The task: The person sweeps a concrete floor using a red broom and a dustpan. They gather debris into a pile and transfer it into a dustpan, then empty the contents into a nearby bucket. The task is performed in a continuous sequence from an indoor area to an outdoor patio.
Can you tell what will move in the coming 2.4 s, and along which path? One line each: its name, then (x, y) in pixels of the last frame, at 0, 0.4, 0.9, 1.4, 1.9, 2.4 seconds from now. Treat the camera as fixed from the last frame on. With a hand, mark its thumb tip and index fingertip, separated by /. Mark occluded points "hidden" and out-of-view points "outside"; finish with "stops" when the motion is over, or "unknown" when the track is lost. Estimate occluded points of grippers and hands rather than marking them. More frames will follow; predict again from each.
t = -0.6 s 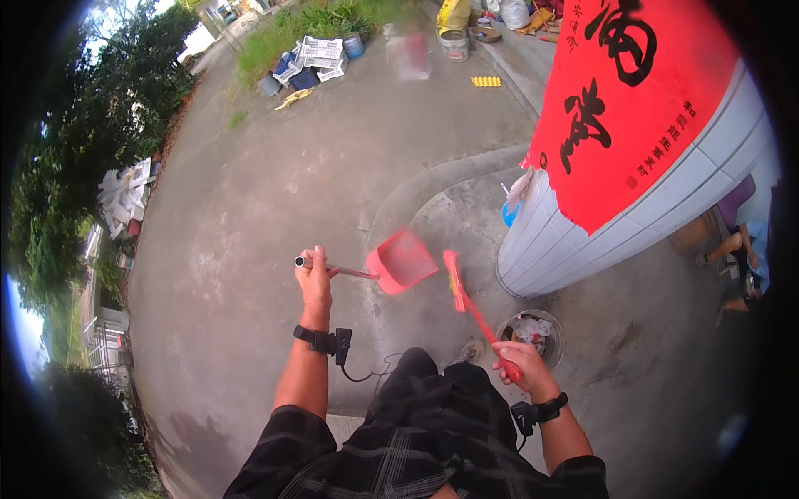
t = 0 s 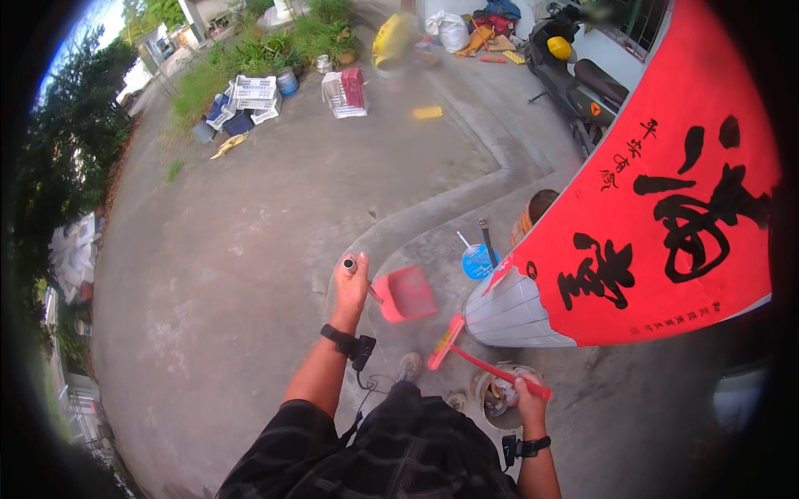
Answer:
red dustpan with long metal handle: (403, 294) (436, 279) (436, 285) (442, 288) (447, 292) (456, 306)
red broom: (468, 358) (461, 351) (456, 344) (468, 340) (478, 339) (485, 341)
left hand: (364, 254)/(361, 271) (420, 247)/(413, 258) (422, 250)/(415, 254) (411, 258)/(402, 244) (399, 265)/(384, 250) (389, 286)/(370, 271)
right hand: (517, 381)/(519, 377) (511, 382)/(513, 376) (514, 356)/(516, 350) (517, 348)/(517, 341) (512, 331)/(517, 330) (519, 424)/(524, 420)

